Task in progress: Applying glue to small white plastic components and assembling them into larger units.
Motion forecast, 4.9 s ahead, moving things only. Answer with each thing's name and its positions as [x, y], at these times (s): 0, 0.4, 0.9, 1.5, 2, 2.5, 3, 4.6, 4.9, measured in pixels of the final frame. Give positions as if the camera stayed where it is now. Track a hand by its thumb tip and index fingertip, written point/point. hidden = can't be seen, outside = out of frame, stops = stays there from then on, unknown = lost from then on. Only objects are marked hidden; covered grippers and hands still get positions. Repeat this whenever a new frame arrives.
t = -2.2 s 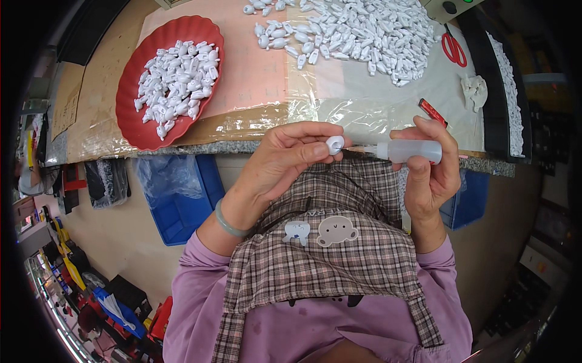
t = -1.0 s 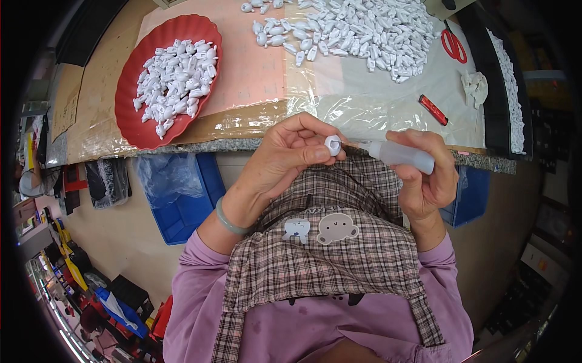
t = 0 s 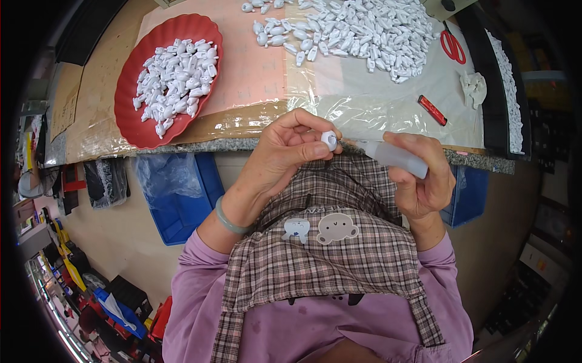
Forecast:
translucent glue bottle: [397, 157] [393, 157] [399, 150] [398, 148] [411, 111] [386, 76] [397, 103] [373, 167] [372, 164]
rounded white plastic socket piece: [329, 140] [325, 136] [328, 137] [326, 134] [318, 131] [317, 128] [315, 128] [329, 156] [329, 153]
tapered white plastic piece: [370, 65] [370, 65] [370, 65] [370, 65] [370, 65] [369, 82] [366, 100] [339, 156] [339, 153]
left hand: [324, 146]/[325, 129] [321, 142]/[322, 125] [323, 141]/[326, 125] [321, 139]/[326, 119] [313, 138]/[320, 112] [312, 133]/[319, 112] [310, 133]/[319, 113] [328, 167]/[333, 144] [327, 164]/[334, 141]
right hand: [391, 177]/[408, 134] [380, 172]/[403, 134] [395, 161]/[409, 124] [396, 155]/[409, 121] [401, 115]/[407, 95] [390, 77]/[379, 61] [367, 107]/[368, 100] [340, 161]/[347, 154] [340, 158]/[346, 150]

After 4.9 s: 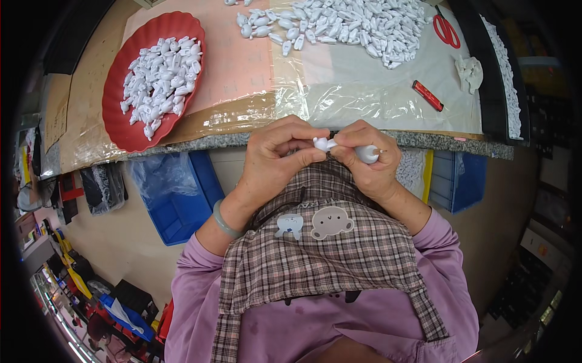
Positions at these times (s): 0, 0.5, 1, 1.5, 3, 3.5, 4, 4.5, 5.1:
translucent glue bottle: [366, 153] [360, 142] [370, 143] [366, 144] [408, 125] [402, 134] [397, 134] [396, 137] [386, 142]
rounded white plastic socket piece: [321, 144] [309, 134] [162, 74] hidden hidden hidden hidden hidden hidden
tapered white plastic piece: [331, 144] [324, 135] hidden hidden hidden hidden hidden hidden hidden
left hand: [320, 156]/[325, 132] [309, 145]/[313, 123] [173, 82]/[167, 62] [258, 39]/[259, 23] [304, 116]/[320, 103] [306, 119]/[321, 106] [308, 121]/[325, 109] [312, 130]/[318, 117] [313, 129]/[310, 111]
right hand: [333, 149]/[338, 140] [326, 144]/[333, 122] [340, 140]/[343, 128] [339, 141]/[343, 130] [386, 136]/[417, 96] [403, 143]/[413, 100] [393, 142]/[406, 106] [396, 146]/[409, 108] [375, 154]/[395, 118]

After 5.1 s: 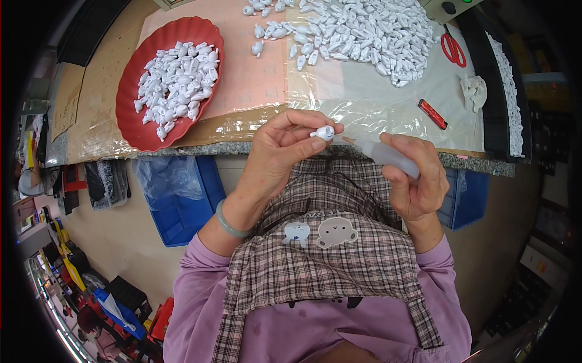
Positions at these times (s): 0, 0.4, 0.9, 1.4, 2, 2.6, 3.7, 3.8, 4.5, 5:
translucent glue bottle: [391, 158] [408, 131] [370, 84] [309, 64] [369, 131] [373, 139] [368, 159] [369, 160] [370, 171] [349, 172]
rounded white plastic socket piece: [325, 133] [321, 128] [300, 125] [287, 126] [311, 134] [316, 135] [322, 144] [322, 145] [335, 156] [303, 156]
tapered white plastic piece: hidden hidden hidden hidden [335, 134] [339, 137] [338, 149] [339, 149] [345, 159] [318, 165]
left hand: [323, 142]/[321, 126] [317, 134]/[322, 116] [290, 125]/[300, 112] [279, 130]/[287, 113] [303, 136]/[312, 120] [312, 140]/[317, 124] [320, 155]/[322, 134] [320, 156]/[323, 134] [325, 161]/[332, 145] [306, 166]/[306, 145]
right hand: [381, 169]/[401, 136] [397, 138]/[413, 112] [350, 86]/[356, 74] [310, 71]/[302, 57] [337, 138]/[338, 127] [341, 144]/[340, 132] [339, 157]/[343, 141] [339, 157]/[343, 141] [337, 165]/[342, 151] [333, 178]/[340, 165]

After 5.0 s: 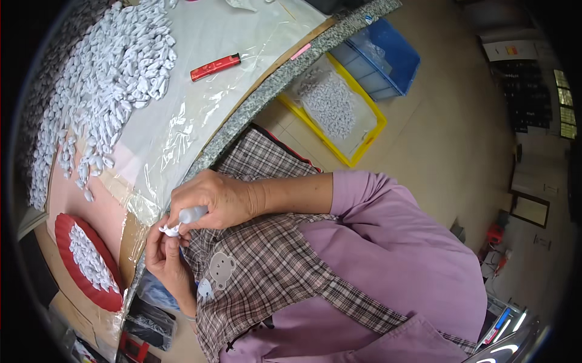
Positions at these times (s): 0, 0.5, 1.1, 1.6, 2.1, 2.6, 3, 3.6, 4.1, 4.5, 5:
translucent glue bottle: [192, 214] [197, 209] [213, 216] [207, 211] [202, 183] [205, 182] [203, 181] [184, 165] [178, 150] [167, 169] [165, 186]
rounded white plastic socket piece: [167, 231] [175, 235] [191, 237] [185, 233] hidden hidden hidden hidden hidden hidden hidden
tapered white plastic piece: [175, 231] [181, 229] [193, 230] [188, 227] hidden hidden hidden hidden hidden hidden hidden
rounded white plastic socket piece with prongs: [88, 194] [88, 194] [88, 194] [88, 194] [88, 194] [102, 193] [115, 191] [148, 208] [150, 212] [153, 212] [156, 214]
left hand: [174, 235]/[163, 220] [183, 238]/[170, 221] [202, 242]/[182, 225] [195, 238]/[177, 222] [91, 270]/[78, 267] [93, 196]/[90, 194] [122, 193]/[112, 184] [142, 212]/[145, 193] [145, 219]/[143, 203] [145, 223]/[142, 191] [149, 224]/[149, 198]
right hand: [185, 233]/[177, 221] [189, 228]/[184, 219] [196, 232]/[189, 226] [191, 229]/[186, 222] [189, 199]/[177, 192] [192, 198]/[183, 195] [193, 196]/[178, 179] [180, 173]/[173, 157] [171, 166]/[169, 130] [158, 170]/[146, 125] [161, 188]/[141, 148]

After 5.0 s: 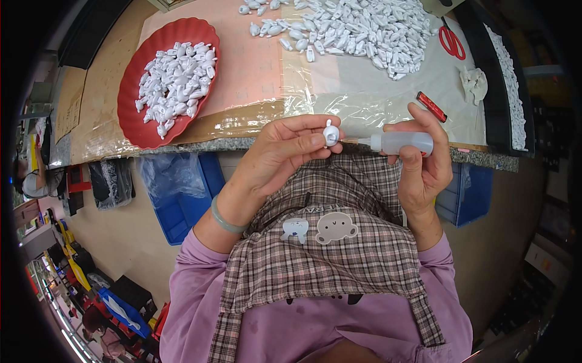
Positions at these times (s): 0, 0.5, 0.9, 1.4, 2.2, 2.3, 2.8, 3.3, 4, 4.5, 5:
translucent glue bottle: [402, 142] [398, 145] [398, 147] [390, 156] [393, 144] [401, 129] [351, 67] [319, 55] [362, 113] [364, 148] [360, 176]
rounded white plastic socket piece with prongs: [331, 135] [332, 139] [330, 141] [324, 136] [323, 130] [321, 129] [293, 126] [298, 123] [297, 130] [314, 139] [319, 154]
tapered white plastic piece: hidden hidden hidden hidden hidden hidden hidden hidden [324, 116] [327, 141] [327, 155]
left hand: [320, 134]/[334, 119] [321, 139]/[335, 124] [322, 142]/[330, 131] [321, 138]/[321, 128] [319, 132]/[323, 119] [315, 131]/[320, 119] [287, 128]/[290, 115] [291, 130]/[292, 118] [293, 136]/[301, 119] [311, 147]/[315, 128] [316, 163]/[321, 146]
right hand: [407, 143]/[412, 105] [402, 149]/[407, 109] [402, 153]/[411, 113] [381, 165]/[403, 125] [379, 152]/[397, 123] [386, 136]/[402, 111] [332, 73]/[337, 60] [315, 54]/[313, 44] [332, 117]/[330, 111] [334, 144]/[333, 135] [329, 159]/[335, 152]

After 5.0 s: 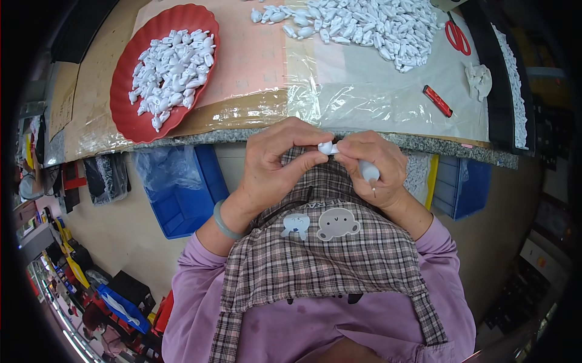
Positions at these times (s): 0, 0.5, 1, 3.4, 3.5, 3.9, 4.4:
translucent glue bottle: [368, 171] [368, 176] [370, 177] [364, 170] [363, 170] [362, 164] [374, 152]
rounded white plastic socket piece with prongs: [326, 147] [327, 149] [329, 149] hidden hidden [325, 140] [237, 92]
tapered white plastic piece: [335, 149] [336, 150] [337, 150] [337, 150] [337, 149] [336, 142] [252, 87]
right hand: [336, 152]/[343, 145] [338, 153]/[346, 147] [339, 156]/[347, 147] [333, 153]/[344, 146] [333, 153]/[344, 146] [332, 147]/[343, 138] [344, 139]/[353, 122]

